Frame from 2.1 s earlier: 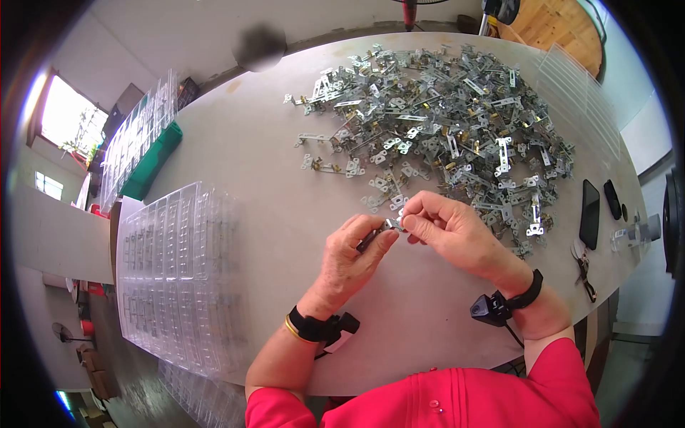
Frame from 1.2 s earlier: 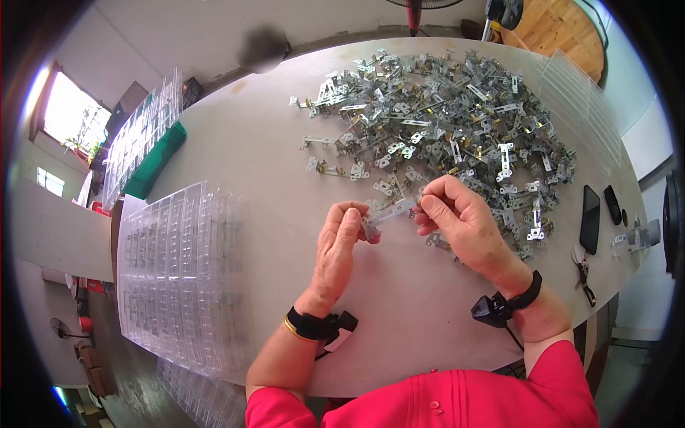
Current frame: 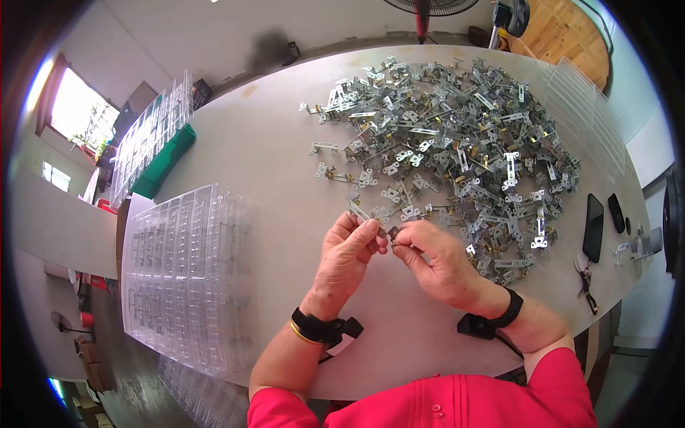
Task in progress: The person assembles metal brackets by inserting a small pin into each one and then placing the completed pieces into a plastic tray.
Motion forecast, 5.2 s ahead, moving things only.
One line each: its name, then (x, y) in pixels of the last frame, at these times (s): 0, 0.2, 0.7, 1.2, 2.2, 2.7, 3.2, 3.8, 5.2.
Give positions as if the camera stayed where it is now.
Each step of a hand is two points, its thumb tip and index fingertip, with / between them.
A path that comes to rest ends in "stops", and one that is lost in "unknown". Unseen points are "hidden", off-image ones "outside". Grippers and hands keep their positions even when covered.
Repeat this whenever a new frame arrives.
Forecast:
silver metal bracket: (372, 223) (368, 221) (381, 230) (394, 237) (416, 244) (408, 241) (393, 214) (371, 200) (145, 301)
thin metal pin tool: (394, 243) (398, 235) (402, 230) (408, 227) (419, 219) (420, 210) (431, 224) (398, 305) (404, 302)
left hand: (370, 222)/(370, 221) (371, 225)/(368, 220) (390, 238)/(379, 234) (401, 248)/(390, 236) (413, 268)/(407, 246) (418, 263)/(410, 243) (396, 232)/(390, 225) (378, 222)/(370, 215) (160, 312)/(154, 312)
right hand: (401, 248)/(403, 241) (406, 244)/(407, 238) (416, 237)/(416, 230) (419, 236)/(423, 232) (427, 220)/(423, 223) (430, 215)/(430, 219) (443, 232)/(439, 233) (408, 309)/(411, 307) (415, 304)/(418, 306)

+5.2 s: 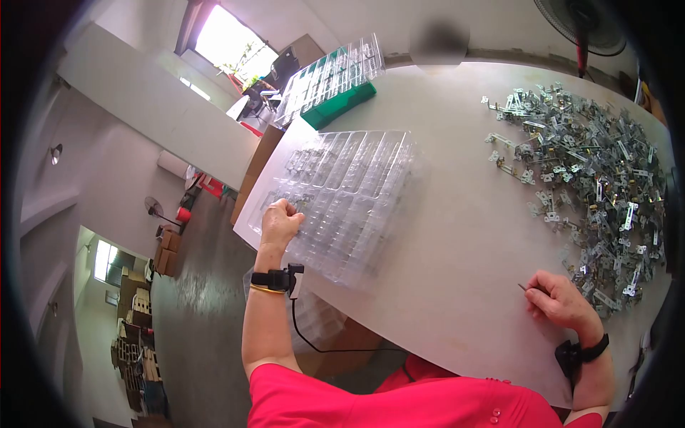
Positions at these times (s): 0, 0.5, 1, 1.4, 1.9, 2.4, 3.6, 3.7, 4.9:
silver metal bracket with brass tabs: (511, 169) (511, 169) (511, 169) (510, 169) (508, 179) (535, 208) (545, 230) (546, 228) (527, 224)
thin metal pin tool: (523, 288) (523, 289) (525, 293) (524, 292) (524, 290) (526, 291) (571, 211) (572, 211) (555, 209)
left hand: (301, 217)/(294, 215) (298, 218)/(292, 215) (507, 199)/(498, 193) (498, 155)/(500, 146) (492, 180)/(493, 172) (527, 210)/(536, 216) (544, 249)/(540, 224) (544, 248)/(540, 224) (530, 204)/(535, 221)
right hand: (531, 292)/(531, 297) (531, 294)/(531, 297) (532, 298)/(530, 299) (533, 298)/(529, 297) (533, 295)/(529, 296) (533, 297)/(530, 298) (570, 219)/(569, 216) (570, 219)/(569, 216) (562, 218)/(564, 217)

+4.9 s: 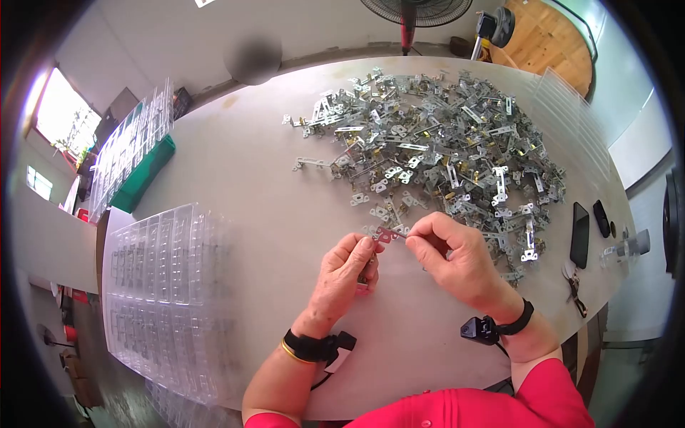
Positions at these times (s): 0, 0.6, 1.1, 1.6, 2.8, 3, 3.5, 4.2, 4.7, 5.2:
silver metal bracket with brass tabs: (371, 253) (365, 247) (367, 249) (382, 262) (369, 253) (371, 255) (373, 253) (377, 249) (377, 248) (387, 249)
left hand: (367, 237)/(380, 250) (373, 242)/(372, 249) (376, 245)/(373, 247) (392, 257)/(389, 256) (364, 234)/(375, 246) (365, 237)/(377, 247) (367, 239)/(378, 247) (372, 244)/(376, 251) (372, 245)/(375, 251) (377, 250)/(379, 256)
right hand: (414, 242)/(416, 240) (412, 249)/(416, 244) (412, 252)/(417, 246) (410, 254)/(410, 250) (419, 248)/(419, 242) (418, 251)/(418, 245) (421, 251)/(422, 247) (420, 252)/(422, 249) (419, 253)/(420, 253) (418, 250)/(419, 245)

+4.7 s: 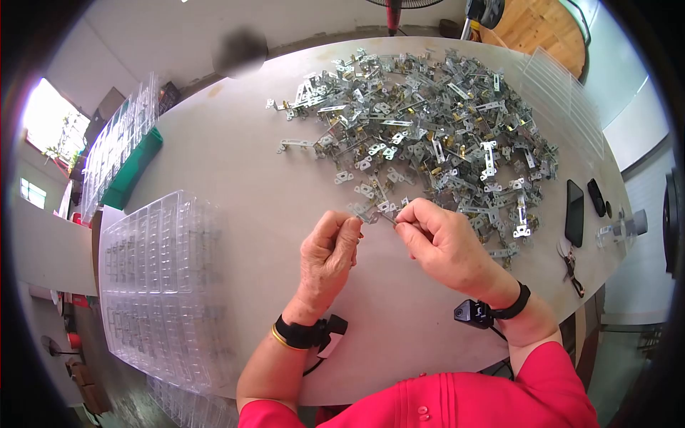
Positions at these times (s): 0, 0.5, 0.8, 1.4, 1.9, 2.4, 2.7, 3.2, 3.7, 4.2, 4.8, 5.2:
silver metal bracket with brass tabs: (361, 225) (370, 225) (378, 234) (366, 244) (346, 229) (340, 221) (351, 220) (367, 250) (357, 239) (361, 233) (375, 232) (378, 237)
thin metal pin tool: (391, 220) (393, 220) (391, 222) (403, 215) (376, 240) (382, 231) (386, 224) (401, 236) (407, 202) (390, 217) (388, 220) (401, 204)
left hand: (356, 222)/(359, 228) (361, 227)/(364, 233) (371, 234)/(373, 241) (363, 229)/(375, 234) (323, 212)/(345, 207) (320, 211)/(335, 203) (329, 213)/(343, 199) (339, 217)/(375, 227) (357, 229)/(376, 219) (360, 223)/(374, 209) (377, 237)/(384, 222) (380, 239)/(386, 226)
right hand: (404, 228)/(405, 229) (402, 225)/(403, 220) (401, 216)/(395, 228) (406, 218)/(408, 223) (372, 251)/(374, 250) (382, 241)/(384, 232) (387, 233)/(394, 224) (407, 238)/(411, 229) (411, 218)/(415, 208) (402, 227)/(408, 222) (396, 232)/(397, 225) (407, 216)/(408, 214)

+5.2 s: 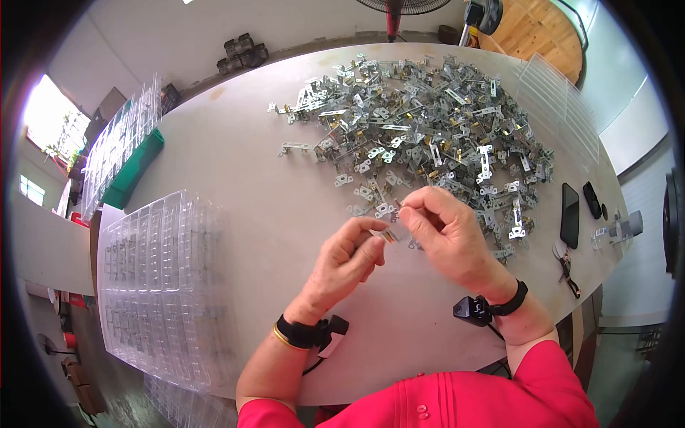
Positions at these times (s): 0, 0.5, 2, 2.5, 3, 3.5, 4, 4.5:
silver metal bracket with brass tabs: (377, 238) (360, 231) (387, 236) (392, 229) (377, 223) (385, 231) (324, 200) (316, 213)
thin metal pin tool: (399, 204) (389, 216) (395, 211) (405, 195) (395, 219) (394, 235) (368, 275) (367, 302)
left hand: (379, 238)/(384, 227) (351, 219)/(358, 217) (374, 238)/(371, 227) (377, 240)/(382, 255) (375, 236)/(370, 240) (383, 242)/(379, 244) (321, 205)/(329, 217) (316, 221)/(313, 236)
right hand: (405, 216)/(406, 215) (401, 225)/(403, 222) (401, 216)/(397, 219) (412, 201)/(410, 199) (408, 225)/(408, 220) (407, 234)/(412, 232) (382, 271)/(381, 270) (381, 302)/(379, 299)

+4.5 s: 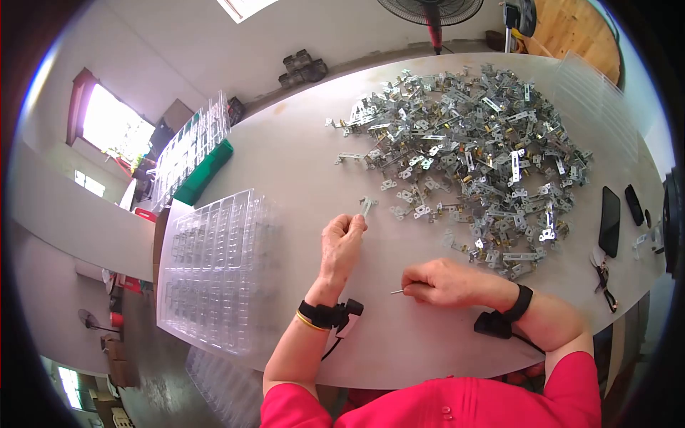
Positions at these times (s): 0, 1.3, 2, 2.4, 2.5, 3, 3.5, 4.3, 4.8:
silver metal bracket with brass tabs: (363, 213) (254, 208) (177, 283) (178, 246) (186, 238) (197, 232) (199, 234) hidden hidden
thin metal pin tool: (398, 291) (404, 285) (405, 284) (406, 283) (406, 284) (406, 284) (405, 285) (404, 284) (408, 271)
left hand: (362, 219)/(361, 233) (252, 225)/(249, 223) (181, 293)/(180, 295) (179, 258)/(177, 260) (185, 248)/(183, 250) (200, 241)/(196, 244) (208, 241)/(202, 244) (292, 242)/(279, 243) (523, 295)/(523, 285)
right hand: (410, 292)/(410, 290) (413, 286)/(415, 289) (413, 284)/(416, 287) (412, 284)/(416, 286) (413, 284)/(415, 286) (414, 284)/(415, 287) (414, 284)/(415, 289) (413, 284)/(414, 288) (416, 282)/(418, 279)

